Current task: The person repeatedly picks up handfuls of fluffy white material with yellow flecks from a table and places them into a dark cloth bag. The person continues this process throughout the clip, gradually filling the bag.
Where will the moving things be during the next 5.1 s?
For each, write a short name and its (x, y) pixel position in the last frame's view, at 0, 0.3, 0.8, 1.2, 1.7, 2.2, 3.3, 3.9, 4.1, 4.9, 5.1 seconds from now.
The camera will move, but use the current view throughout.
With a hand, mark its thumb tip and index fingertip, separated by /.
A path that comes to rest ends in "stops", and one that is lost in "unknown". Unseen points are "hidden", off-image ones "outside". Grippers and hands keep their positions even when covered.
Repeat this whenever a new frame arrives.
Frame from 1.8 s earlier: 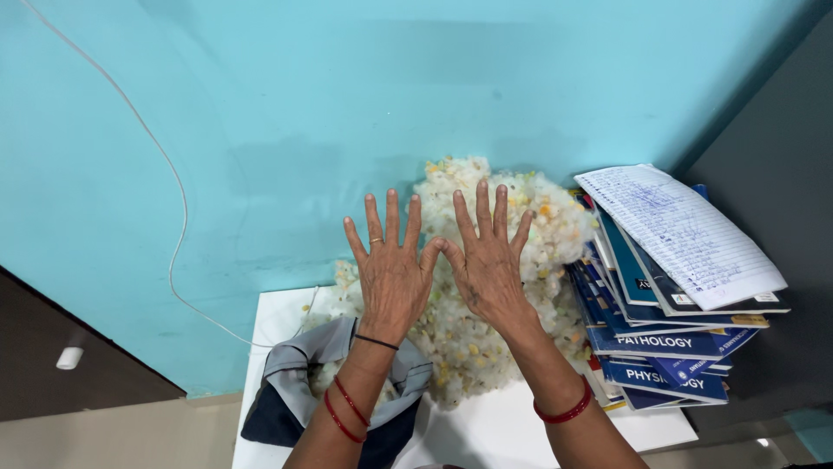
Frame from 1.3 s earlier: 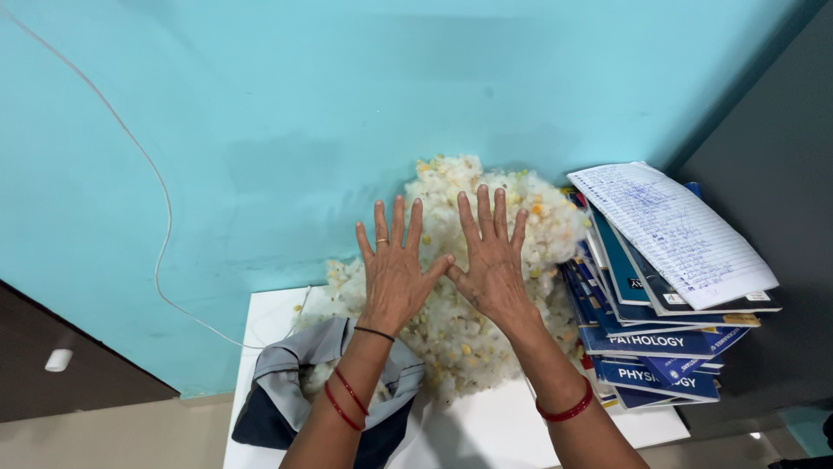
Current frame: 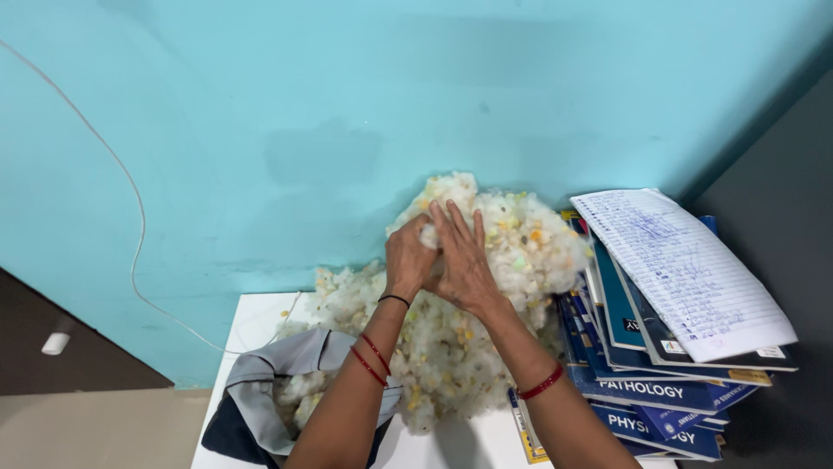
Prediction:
handful of flecked white stuffing: (419, 232) (415, 223) (372, 245) (376, 281) (308, 325) (236, 379) (302, 347) (308, 348) (335, 315) (311, 363) (314, 355)
left hand: (446, 234)/(433, 226) (435, 231)/(420, 220) (390, 239)/(377, 211) (394, 286)/(382, 245) (300, 311)/(307, 297) (243, 357)/(247, 348) (283, 336)/(296, 311) (284, 338)/(301, 314) (273, 330)/(287, 309) (247, 324)/(266, 304) (268, 327)/(298, 311)
right hand: (415, 278)/(435, 201) (433, 261)/(445, 216) (421, 246)/(427, 209) (388, 270)/(385, 248) (321, 342)/(321, 286) (353, 319)/(354, 308) (304, 353)/(295, 344) (300, 360)/(295, 351) (349, 308)/(346, 294) (295, 402)/(287, 363) (305, 375)/(301, 354)

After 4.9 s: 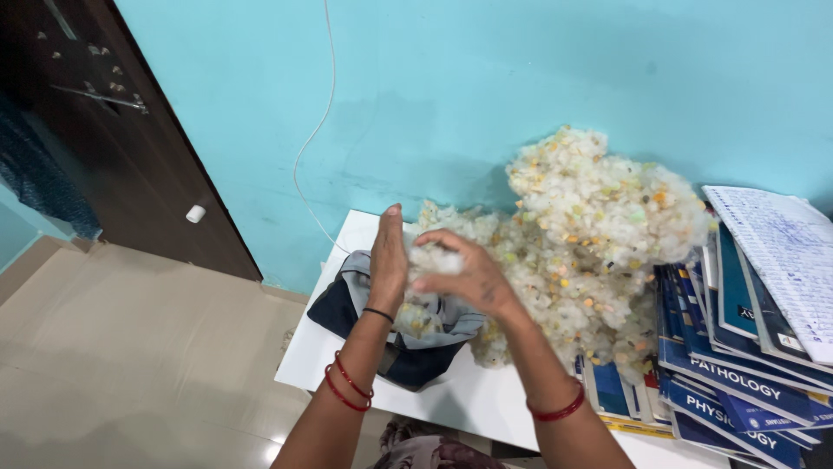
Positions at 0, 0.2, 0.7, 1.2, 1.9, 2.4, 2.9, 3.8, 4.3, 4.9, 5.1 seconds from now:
handful of flecked white stuffing: (433, 259) (436, 255) (440, 238) (473, 227) (467, 229) (486, 227) (454, 228) (402, 310) (436, 312) stops
left hand: (391, 210)/(396, 206) (406, 217)/(423, 218) (418, 229)/(415, 220) (410, 234)/(411, 227) (404, 239)/(400, 218) (390, 234)/(353, 208) (401, 235)/(387, 219) (385, 315)/(391, 297) (424, 290)/(423, 291) (596, 257)/(588, 186) (576, 240)/(582, 210)
right hand: (419, 285)/(419, 250) (426, 268)/(427, 250) (444, 249)/(445, 224) (478, 230)/(477, 215) (476, 228)/(476, 209) (479, 223)/(484, 205) (457, 232)/(456, 222) (417, 307)/(411, 303) (449, 293)/(445, 277) (606, 260)/(607, 176) (597, 258)/(580, 186)

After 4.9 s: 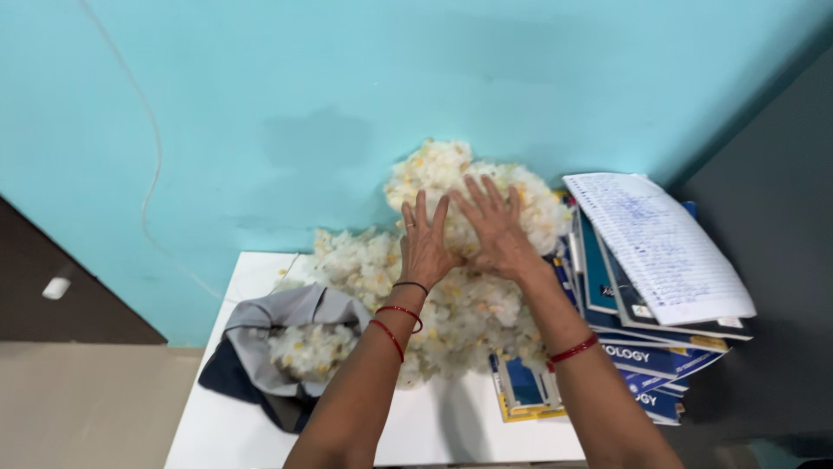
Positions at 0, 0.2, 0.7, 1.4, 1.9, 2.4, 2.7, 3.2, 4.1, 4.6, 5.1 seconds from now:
handful of flecked white stuffing: hidden (428, 216) (414, 218) (399, 222) (321, 264) (282, 297) (286, 296) (279, 307) (261, 305) (273, 306) (270, 303)
left hand: (465, 264)/(445, 197) (448, 249)/(447, 220) (426, 225)/(415, 215) (393, 223)/(385, 208) (337, 274)/(329, 239) (299, 292)/(285, 267) (291, 316)/(284, 301) (299, 322)/(280, 309) (264, 312)/(252, 292) (260, 312)/(254, 298) (248, 302)/(236, 293)
right hand: (471, 266)/(453, 189) (467, 264)/(437, 199) (450, 253)/(450, 208) (432, 226)/(419, 194) (332, 287)/(327, 245) (260, 328)/(249, 298) (314, 269)/(309, 261) (271, 308)/(271, 302) (321, 265)/(321, 253) (319, 261)/(314, 257) (291, 288)/(289, 283)

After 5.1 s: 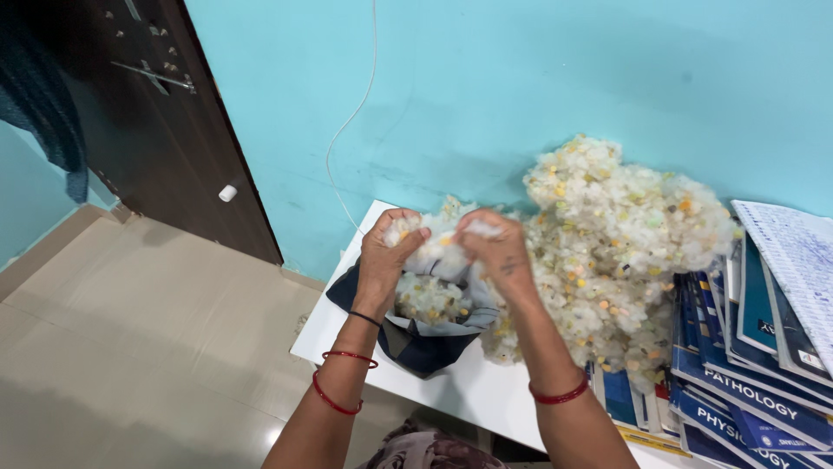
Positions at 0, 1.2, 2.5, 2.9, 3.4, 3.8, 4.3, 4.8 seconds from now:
handful of flecked white stuffing: (437, 241) (446, 246) (483, 230) (453, 253) (477, 247) (443, 243) (484, 249) (461, 258)
left hand: (427, 232)/(417, 223) (441, 238)/(426, 212) (426, 241)/(421, 224) (439, 228)/(428, 215) (412, 220)/(423, 214) (414, 225)/(437, 211) (428, 224)/(423, 208) (446, 251)/(406, 216)
right hand: (460, 233)/(459, 227) (448, 253)/(446, 231) (506, 221)/(515, 209) (449, 264)/(446, 241) (492, 247)/(486, 227) (431, 256)/(450, 227) (478, 240)/(480, 226) (452, 264)/(451, 239)

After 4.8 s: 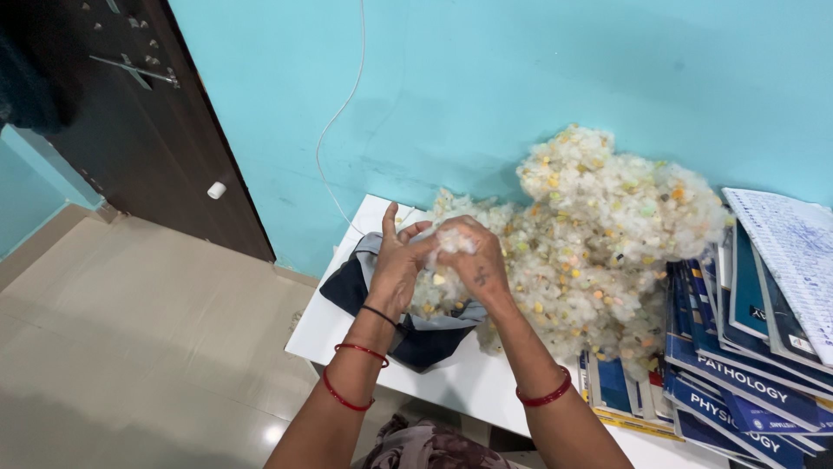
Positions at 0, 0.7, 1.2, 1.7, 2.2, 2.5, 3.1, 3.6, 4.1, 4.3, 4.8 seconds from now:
dark cloth bag with grey lining: (406, 302) (406, 302) (406, 302) (406, 302) (396, 295) (390, 294) (381, 303) (380, 304) (378, 303) (387, 297) (387, 297)
handful of flecked white stuffing: (449, 248) (451, 250) (454, 250) (442, 268) (406, 260) (374, 270) (373, 296) (375, 298) (378, 299) (385, 295) (393, 303)
left hand: (435, 241)/(394, 206) (428, 241)/(396, 199) (418, 247)/(406, 212) (418, 261)/(394, 221) (367, 286)/(345, 261) (349, 297)/(329, 267) (324, 317)/(302, 288) (332, 317)/(312, 286) (334, 313)/(323, 276) (374, 318)/(382, 292) (386, 317)/(366, 292)
right hand: (440, 254)/(438, 229) (442, 251)/(443, 242) (449, 248)/(448, 223) (436, 265)/(441, 252) (400, 267)/(405, 240) (376, 306)/(372, 276) (391, 318)/(383, 307) (359, 317)/(365, 305) (377, 324)/(372, 319) (393, 313)/(390, 299) (401, 323)/(407, 301)

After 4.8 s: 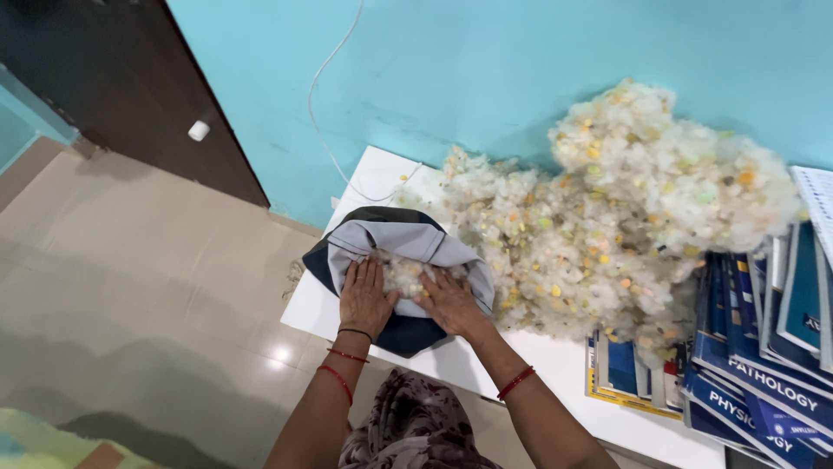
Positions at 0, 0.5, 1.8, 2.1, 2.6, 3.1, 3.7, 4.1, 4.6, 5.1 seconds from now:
handful of flecked white stuffing: hidden (606, 121) (615, 125) (585, 123) (566, 86) (565, 195) (465, 228) (390, 224) (374, 218) (405, 231)
left hand: (399, 291)/(377, 262) (462, 256)/(456, 244) (628, 146)/(573, 122) (576, 137)/(551, 119) (565, 81)/(560, 75) (549, 175)/(549, 171) (482, 247)/(476, 226) (401, 215)/(398, 202) (384, 211)/(381, 198) (413, 226)/(421, 224)
right hand: (415, 298)/(421, 272) (536, 221)/(538, 199) (595, 255)/(618, 202) (594, 254)/(616, 206) (583, 244)/(610, 196) (580, 229)/(613, 177) (482, 254)/(480, 248) (463, 223)/(460, 208) (456, 220)/(462, 216) (426, 226)/(428, 214)

